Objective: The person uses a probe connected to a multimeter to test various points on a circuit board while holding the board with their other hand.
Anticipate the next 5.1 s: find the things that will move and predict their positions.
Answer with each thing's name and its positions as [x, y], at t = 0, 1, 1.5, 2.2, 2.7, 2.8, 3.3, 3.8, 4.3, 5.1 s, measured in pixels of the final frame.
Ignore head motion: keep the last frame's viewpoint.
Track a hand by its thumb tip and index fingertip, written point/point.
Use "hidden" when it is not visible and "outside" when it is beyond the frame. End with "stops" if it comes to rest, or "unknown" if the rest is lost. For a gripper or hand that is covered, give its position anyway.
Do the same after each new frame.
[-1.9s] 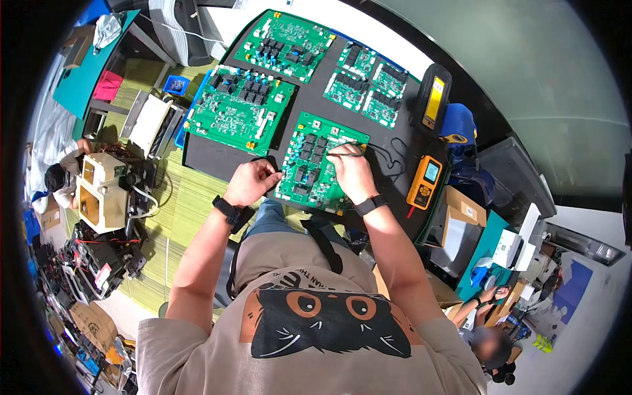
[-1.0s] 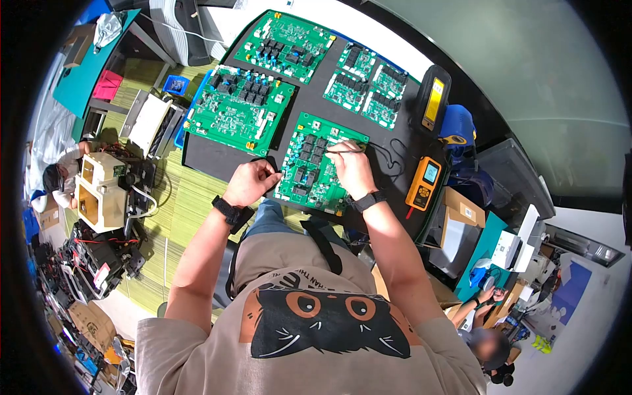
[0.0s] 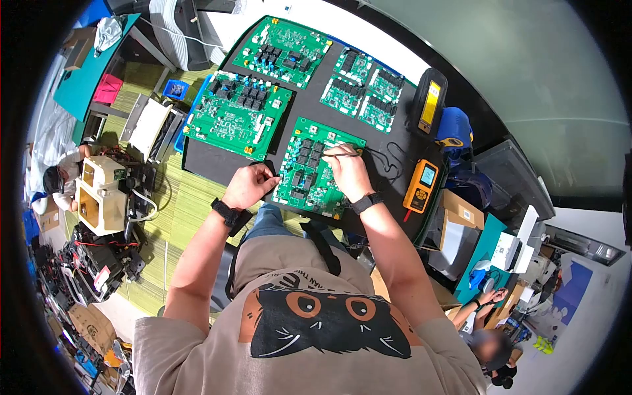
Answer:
black test probe with cable: [337, 156] [338, 155] [334, 167] [348, 172] [352, 163] [348, 162] [346, 160] [345, 156] [346, 153] [343, 149]
right hand: [326, 159]/[327, 156] [327, 159]/[328, 157] [326, 168]/[326, 165] [341, 171]/[340, 168] [342, 162]/[345, 159] [337, 162]/[341, 159] [338, 159]/[338, 154] [339, 156]/[337, 152] stops

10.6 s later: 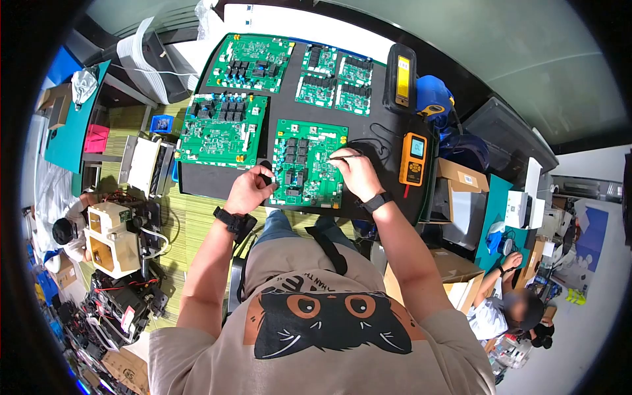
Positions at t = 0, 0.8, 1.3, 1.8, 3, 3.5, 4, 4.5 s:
black test probe with cable: [342, 157] [337, 159] [336, 160] [335, 159] [332, 162] stops
right hand: [334, 162]/[333, 159] [330, 162]/[329, 162] [333, 165]/[327, 165] [332, 164]/[326, 165] [332, 167]/[325, 168] [332, 168]/[324, 168] [325, 165]/[320, 165] [322, 166]/[319, 166]

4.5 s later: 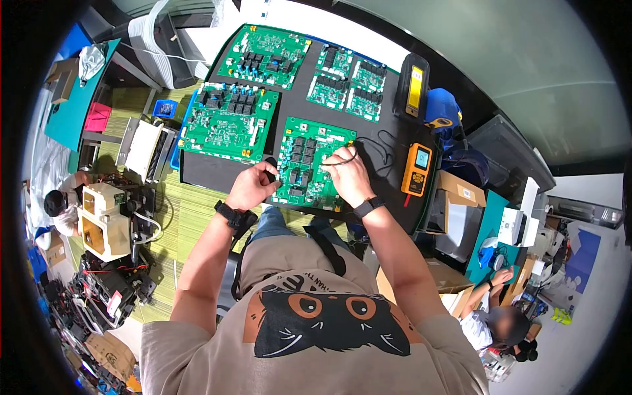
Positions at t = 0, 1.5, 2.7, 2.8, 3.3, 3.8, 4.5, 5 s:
black test probe with cable: [335, 164] [335, 165] [336, 172] [336, 173] [335, 175] [335, 177] [343, 186] [341, 188]
left hand: [277, 185]/[274, 176] [278, 185]/[273, 176] [277, 185]/[273, 177] [277, 185]/[274, 176] [277, 185]/[274, 176] [277, 185]/[273, 177] [280, 194]/[283, 191] [282, 194]/[285, 193]
right hand: [329, 168]/[326, 168] [328, 168]/[328, 167] [328, 176]/[328, 175] [327, 176]/[328, 175] [325, 179]/[327, 178] [325, 180]/[327, 178] [331, 186]/[333, 185] [329, 185]/[332, 185]

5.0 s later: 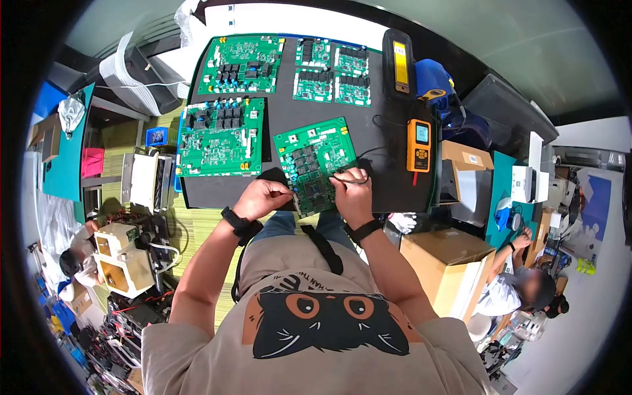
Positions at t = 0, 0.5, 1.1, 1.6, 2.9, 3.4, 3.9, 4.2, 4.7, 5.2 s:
black test probe with cable: [347, 181] [346, 183] [344, 184] [342, 184] [343, 179] [381, 167] [369, 163] [372, 160] [365, 154] [362, 152]
right hand: [333, 180]/[337, 180] [331, 180]/[334, 181] [330, 180]/[333, 181] [329, 180]/[332, 180] [330, 182]/[336, 181] [371, 170]/[370, 168] [359, 167]/[356, 164] [359, 164]/[357, 162] [357, 157]/[354, 156] [354, 155]/[352, 157]

